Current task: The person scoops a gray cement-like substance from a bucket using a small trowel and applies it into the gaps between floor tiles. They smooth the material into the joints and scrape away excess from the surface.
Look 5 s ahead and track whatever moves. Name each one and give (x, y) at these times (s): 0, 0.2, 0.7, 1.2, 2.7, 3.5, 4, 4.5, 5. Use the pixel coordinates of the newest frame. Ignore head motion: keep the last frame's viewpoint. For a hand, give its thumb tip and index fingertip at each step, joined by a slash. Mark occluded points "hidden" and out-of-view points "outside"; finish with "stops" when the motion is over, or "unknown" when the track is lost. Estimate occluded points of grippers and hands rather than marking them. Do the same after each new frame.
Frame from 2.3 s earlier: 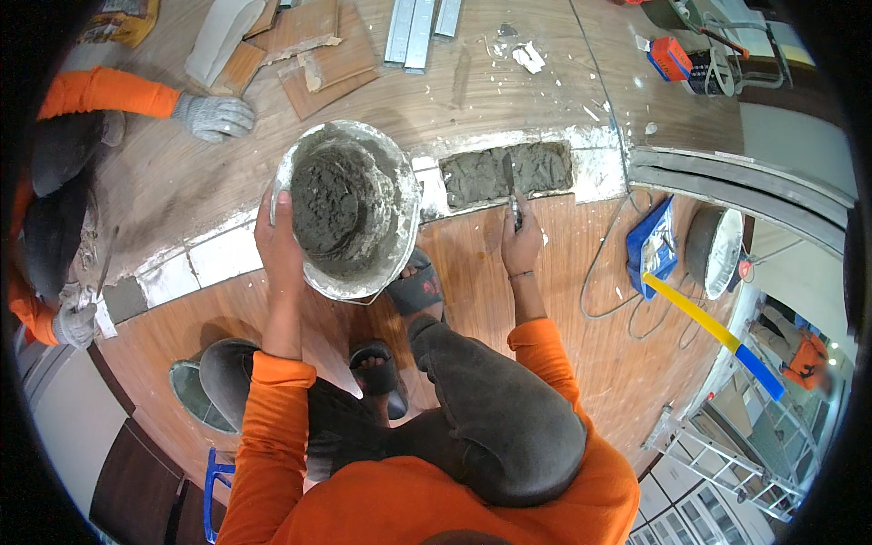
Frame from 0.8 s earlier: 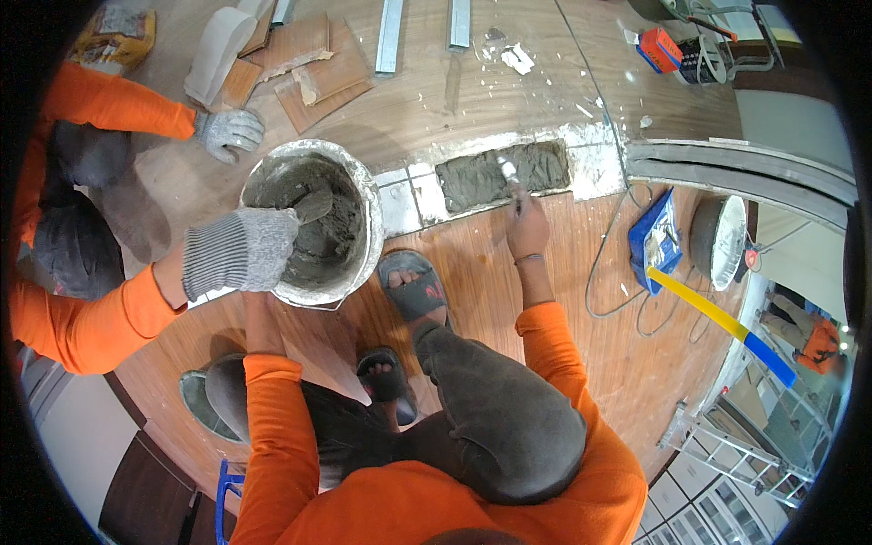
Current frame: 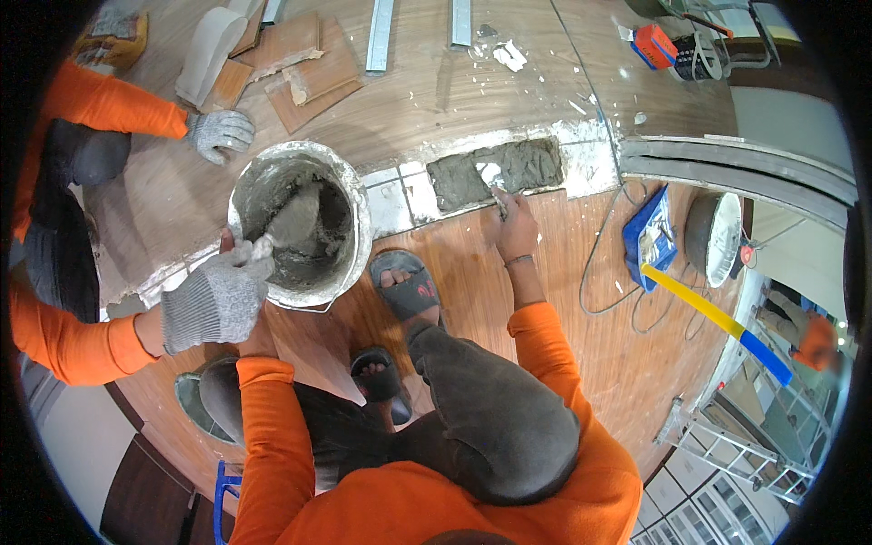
white bucket of cement: (300, 223) (299, 225) (302, 223) (301, 225) (303, 228) (305, 225) (302, 227) (302, 230) (327, 224)
small trowel with yellow-black handle: (496, 188) (502, 183) (494, 178) (516, 177) (469, 183) (480, 193) (527, 177) (541, 169) (410, 221)
left hand: (231, 242)/(254, 240) (232, 247)/(246, 235) (243, 230)/(259, 221) (229, 247)/(248, 234) (231, 241)/(240, 230) (230, 239)/(242, 229) (228, 241)/(238, 230) (234, 239)/(246, 229) (283, 219)/(277, 205)
right hand: (496, 210)/(499, 188) (502, 206)/(504, 184) (500, 197)/(499, 180) (507, 185)/(521, 164) (457, 184)/(468, 170) (475, 194)/(484, 185) (513, 174)/(525, 167) (542, 170)/(559, 163) (449, 238)/(444, 210)

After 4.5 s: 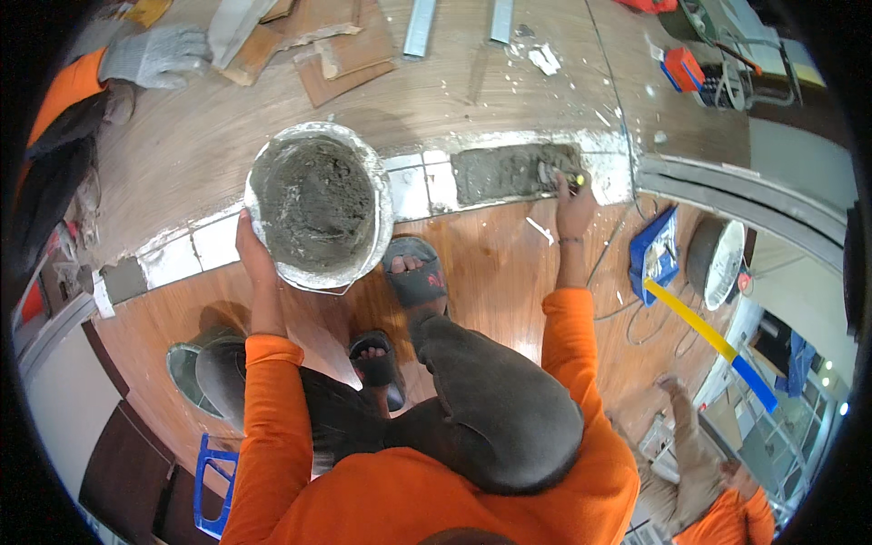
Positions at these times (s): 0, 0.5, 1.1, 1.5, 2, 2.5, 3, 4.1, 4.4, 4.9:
white bucket of cement: (319, 206) (352, 203) (361, 201) (360, 198) (366, 193) (348, 193) (371, 192) (362, 205) (346, 209) (360, 216)
small trowel with yellow-black handle: (563, 177) (435, 210) (352, 176) (342, 221) (338, 186) (347, 172) (340, 215) (347, 204) (343, 227) (337, 242)
left hand: (248, 207)/(261, 198) (308, 193)/(301, 178) (333, 172)/(317, 152) (330, 160)/(322, 146) (342, 151)/(333, 141) (322, 150)/(317, 142) (354, 155)/(340, 139) (346, 171)/(333, 146) (334, 191)/(324, 162) (338, 199)/(324, 166)
right hand: (565, 178)/(581, 173) (471, 232)/(470, 205) (358, 194)/(361, 185) (353, 235)/(348, 227) (339, 212)/(339, 211) (360, 201)/(349, 187) (347, 239)/(348, 235) (350, 215)/(350, 211) (344, 230)/(340, 224) (336, 241)/(324, 236)

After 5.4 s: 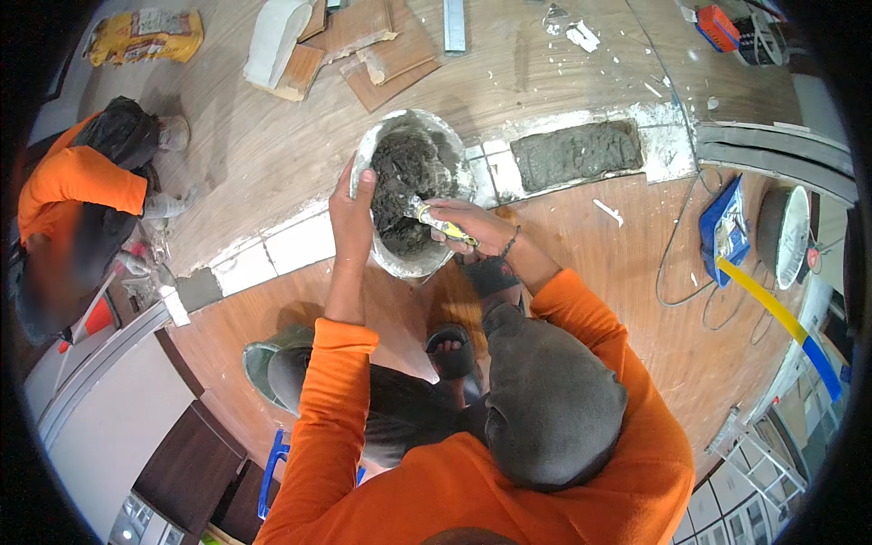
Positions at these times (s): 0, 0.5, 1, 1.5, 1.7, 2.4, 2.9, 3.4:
small trowel with yellow-black handle: (424, 214) (586, 191) (638, 171) (642, 150) (642, 145) (456, 168) (421, 226) (454, 190)
left hand: (374, 167)/(366, 156) (344, 171)/(349, 166) (352, 172)/(352, 165) (366, 166)/(359, 157) (364, 163)/(358, 156) (416, 176)/(400, 151) (403, 198)/(383, 167) (419, 190)/(402, 155)
right hand: (435, 211)/(422, 214) (589, 189)/(582, 176) (634, 174)/(647, 165) (641, 151)/(644, 148) (650, 147)/(650, 147) (461, 193)/(465, 182) (430, 224)/(430, 224) (440, 195)/(452, 193)

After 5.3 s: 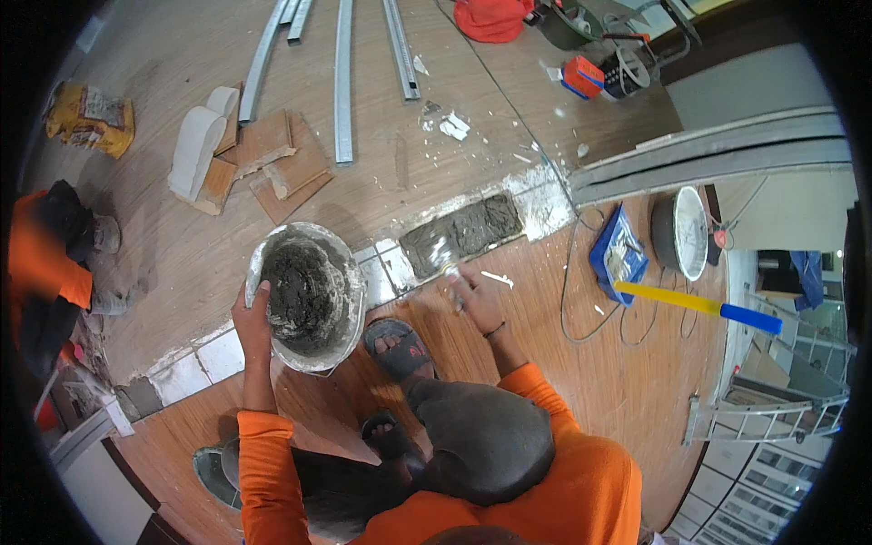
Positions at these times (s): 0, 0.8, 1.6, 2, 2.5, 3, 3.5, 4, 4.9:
small trowel with yellow-black handle: (448, 271) (504, 241) (516, 218) (343, 285) (291, 315) (288, 298) (293, 298) (296, 315) (315, 329)
left hand: (265, 283)/(265, 274) (282, 272)/(276, 263) (280, 269)/(275, 257) (295, 257)/(290, 248) (275, 288)/(270, 269) (268, 294)/(265, 276) (271, 286)/(269, 270) (275, 280)/(272, 271) (293, 264)/(288, 251)
right hand: (453, 279)/(451, 264) (504, 251)/(512, 232) (514, 232)/(520, 221) (362, 294)/(362, 275) (304, 328)/(295, 317) (293, 311)/(291, 306) (298, 313)/(293, 305) (304, 335)/(294, 308) (330, 331)/(311, 313)

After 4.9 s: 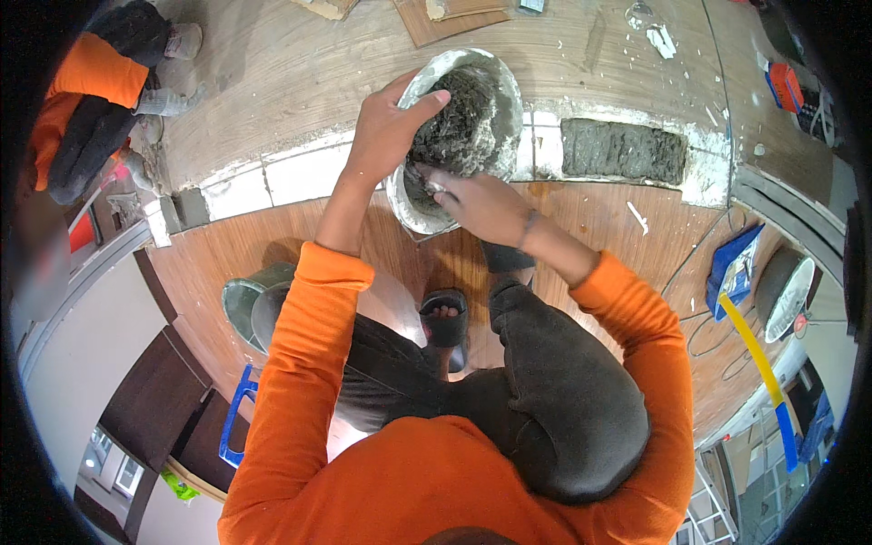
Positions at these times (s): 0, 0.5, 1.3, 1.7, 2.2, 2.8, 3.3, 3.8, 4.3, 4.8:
white bucket of cement: (454, 139) (452, 136) (453, 131) (454, 129) (453, 137) (459, 141) (469, 144) (449, 158) (459, 159) (452, 149)
small trowel with yellow-black handle: (431, 183) (486, 87) (504, 100) (459, 83) (466, 85) (436, 120) (480, 107) (452, 163) (435, 185) (500, 175)
left hand: (442, 96)/(434, 79) (455, 79)/(451, 77) (460, 69)/(452, 71) (458, 65)/(453, 73) (456, 79)/(452, 77) (459, 91)/(455, 82) (477, 93)/(468, 78) (447, 112)/(440, 93) (443, 117)/(442, 96) (434, 98)/(426, 86)
right hand: (450, 191)/(432, 161) (504, 112)/(488, 84) (516, 132)/(509, 97) (480, 109)/(455, 87) (478, 116)/(462, 102) (444, 142)/(441, 140) (486, 127)/(483, 111) (455, 170)/(452, 167) (448, 191)/(436, 188) (520, 188)/(504, 180)

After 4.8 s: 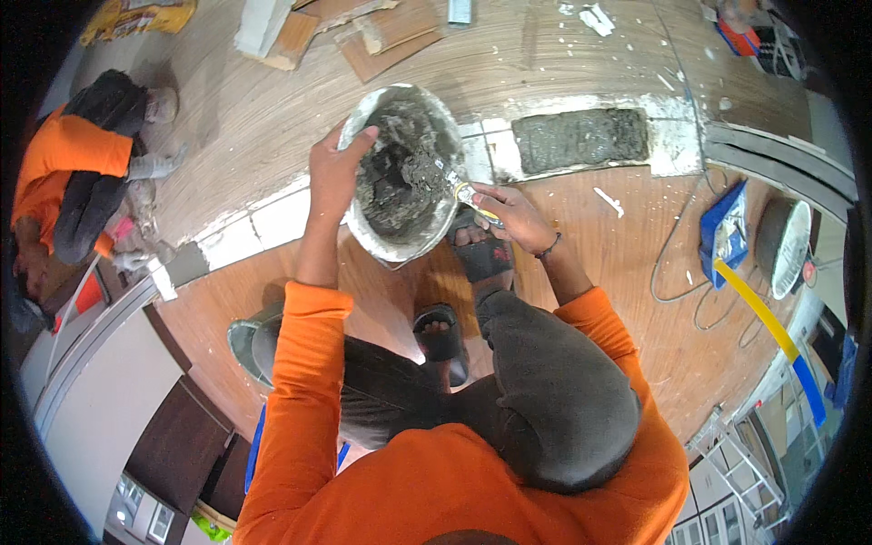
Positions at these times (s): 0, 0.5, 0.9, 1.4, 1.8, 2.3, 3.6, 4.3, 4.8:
white bucket of cement: (401, 173) (400, 173) (389, 172) (393, 171) (386, 172) (387, 172) (394, 176) (393, 185) (380, 182)
small trowel with yellow-black handle: (456, 188) (580, 184) (559, 186) (564, 147) (559, 154) (582, 159) (402, 182) (397, 219) (426, 195)
left hand: (373, 131)/(369, 121) (360, 133)/(362, 126) (344, 133)/(352, 129) (359, 128)/(361, 121) (344, 130)/(351, 126) (349, 128)/(353, 122) (372, 134)/(374, 122) (372, 150)/(365, 130) (329, 156)/(331, 146)
right hand: (476, 197)/(464, 192) (589, 190)/(577, 190) (556, 196)/(566, 179) (556, 150)/(560, 139) (545, 151)/(558, 141) (555, 152)/(568, 145) (412, 191)/(409, 184) (405, 224)/(408, 216) (450, 203)/(438, 197)

